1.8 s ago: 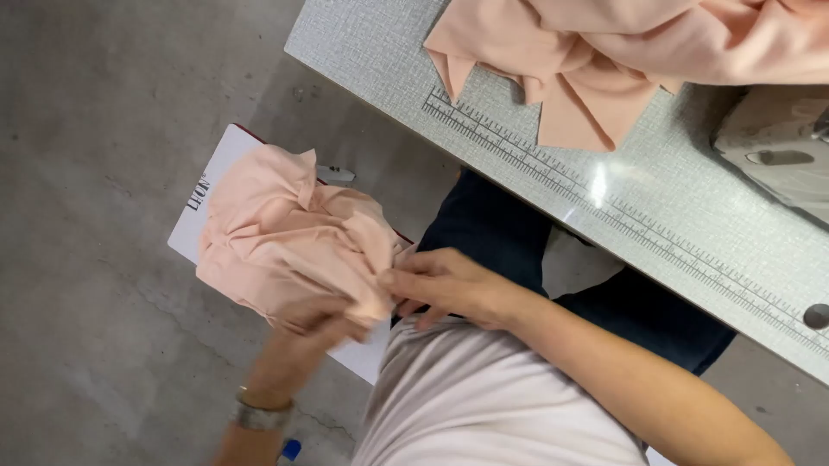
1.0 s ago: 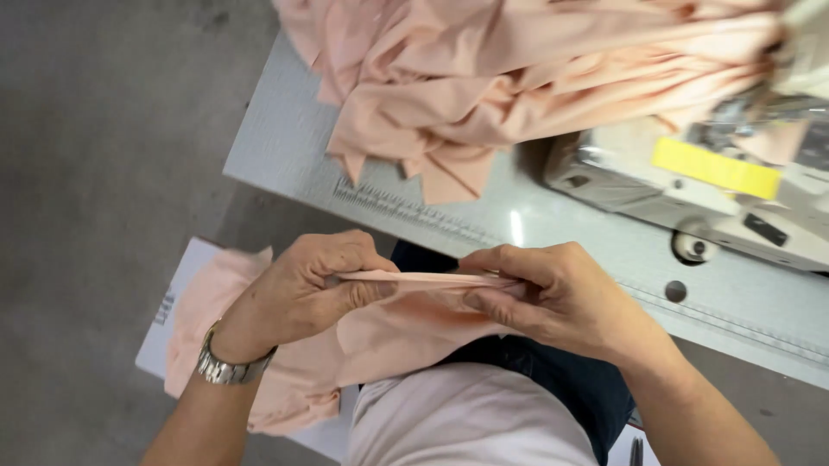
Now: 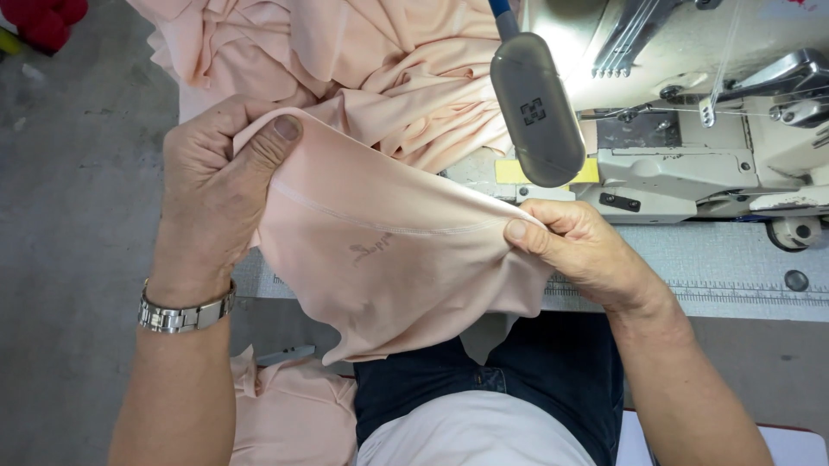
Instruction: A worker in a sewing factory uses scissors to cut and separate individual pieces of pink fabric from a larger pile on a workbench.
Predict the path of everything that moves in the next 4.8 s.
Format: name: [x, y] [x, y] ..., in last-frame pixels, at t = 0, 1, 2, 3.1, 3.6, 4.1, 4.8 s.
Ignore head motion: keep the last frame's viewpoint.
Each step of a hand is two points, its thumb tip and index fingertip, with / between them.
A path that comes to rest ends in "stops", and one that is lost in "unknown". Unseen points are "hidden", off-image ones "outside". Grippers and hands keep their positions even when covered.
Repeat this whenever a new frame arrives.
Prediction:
pink fabric piece: [395, 246] [501, 231] [656, 299] [475, 295] [430, 308] [424, 364] [526, 221]
left hand: [299, 121]/[303, 118] [409, 51]/[405, 62] [437, 345]/[406, 330] [376, 292]/[378, 282] [444, 263]/[449, 275] [406, 346]/[408, 342] [496, 169]/[496, 119]
right hand: [508, 227]/[534, 254] [649, 176]/[667, 223] outside/[796, 259] [604, 272]/[585, 277] [455, 287]/[442, 273] [474, 354]/[466, 361] [570, 201]/[574, 211]

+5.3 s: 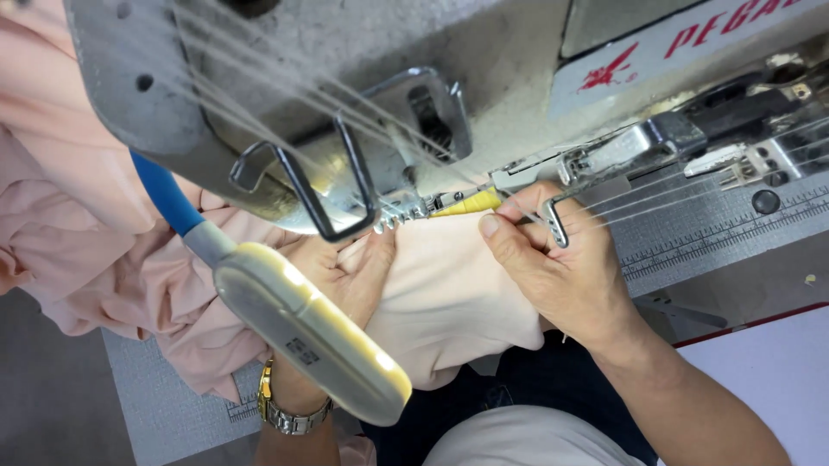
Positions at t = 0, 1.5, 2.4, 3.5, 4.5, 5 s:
pink fabric piece: [440, 291] [426, 285] [425, 283] [395, 265] [403, 241] [394, 250]
left hand: [389, 226]/[393, 221] [371, 192]/[338, 244] [346, 358]/[318, 399] [226, 279]/[222, 308] [353, 299]/[313, 321] [427, 334]/[438, 292]
right hand: [490, 227]/[504, 231] [485, 217]/[491, 221] [540, 269]/[537, 271] [522, 268]/[521, 265] [507, 276]/[515, 278] [523, 293]/[507, 270]

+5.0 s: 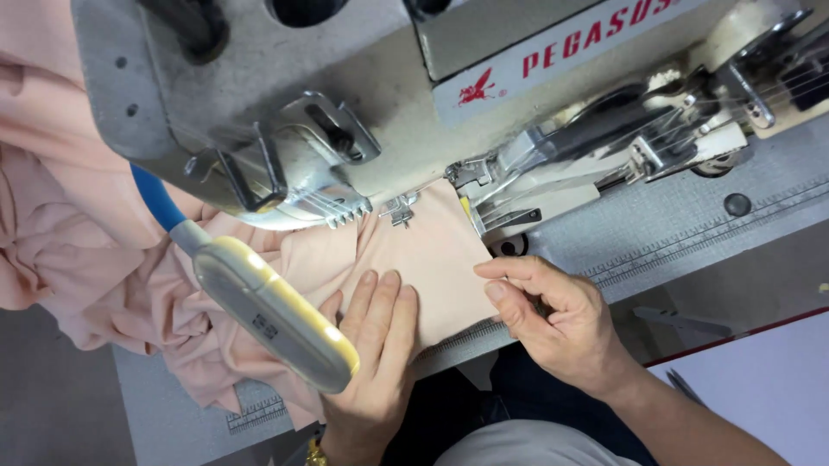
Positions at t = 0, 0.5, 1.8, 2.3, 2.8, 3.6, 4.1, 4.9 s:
pink fabric piece: [389, 265] [384, 249] [392, 258] [392, 258] [392, 258] [392, 258] [392, 258] hidden
pink fabric piece: hidden hidden outside outside outside outside [324, 419] [353, 415]
left hand: [396, 329]/[411, 293] [337, 248]/[353, 243] outside outside outside outside [276, 376]/[268, 374] [355, 356]/[352, 353]
right hand: [493, 296]/[480, 275] [463, 216]/[444, 204] unknown

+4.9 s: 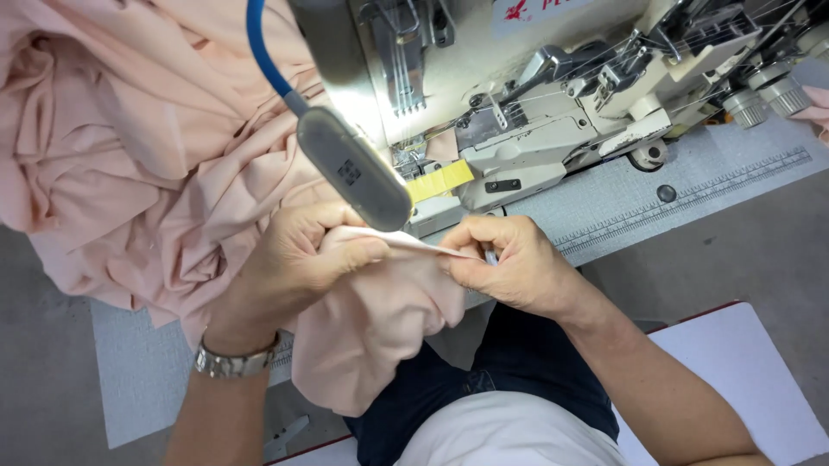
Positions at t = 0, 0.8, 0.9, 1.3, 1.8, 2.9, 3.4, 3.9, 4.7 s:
pink fabric piece: [376, 311] [419, 258] [420, 251] [424, 249] [428, 236] [425, 233] [423, 237] [404, 233] [386, 220]
left hand: [387, 247]/[383, 248] [390, 203]/[389, 206] [390, 201]/[391, 199] [369, 192]/[376, 211] [395, 168]/[374, 195] [400, 184]/[343, 159] [308, 289]/[307, 303] [371, 246]/[274, 252] [268, 213]/[254, 216]
right hand: [442, 261]/[437, 259] [474, 213]/[481, 215] [470, 208]/[481, 212] [469, 203]/[478, 197] [467, 179]/[479, 184] [466, 188]/[467, 170] [514, 233]/[509, 232] [487, 221]/[484, 224] [479, 210]/[482, 220]

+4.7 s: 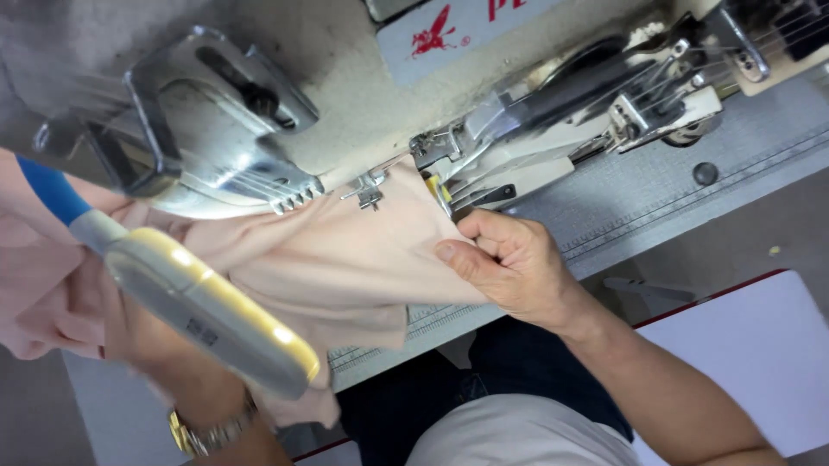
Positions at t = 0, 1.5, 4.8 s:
pink fabric piece: [343, 265] [370, 228] [228, 215]
black-handled scissors: hidden [632, 332] [438, 284]
left hand: [204, 267]/[188, 274] [346, 280]/[350, 221] [205, 81]/[193, 144]
right hand: [453, 248]/[458, 258] [432, 241]/[454, 262] [431, 333]/[391, 269]

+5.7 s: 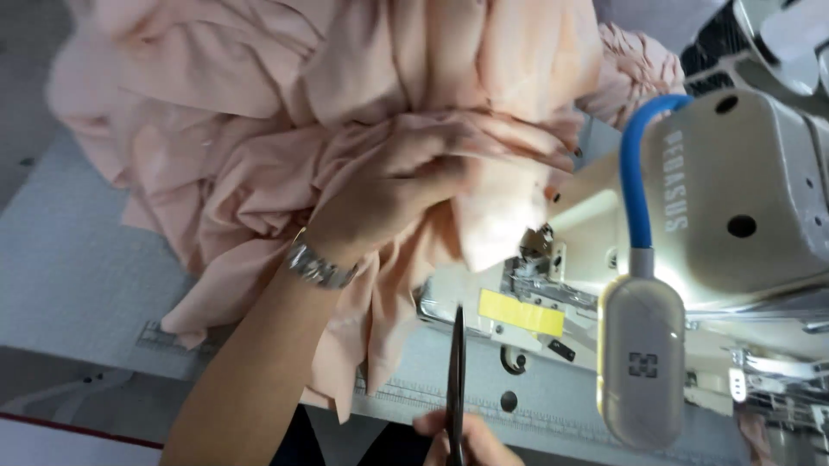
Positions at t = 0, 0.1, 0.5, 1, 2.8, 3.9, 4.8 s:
pink fabric piece: hidden hidden hidden hidden outside [200, 436] [242, 385]
pink fabric piece: [421, 246] [370, 250] outside [204, 371] outside outside outside
black-handled scissors: [456, 395] [427, 382] [260, 308] [294, 255] outside outside outside
left hand: [464, 174]/[480, 162] [336, 188]/[336, 160] unknown

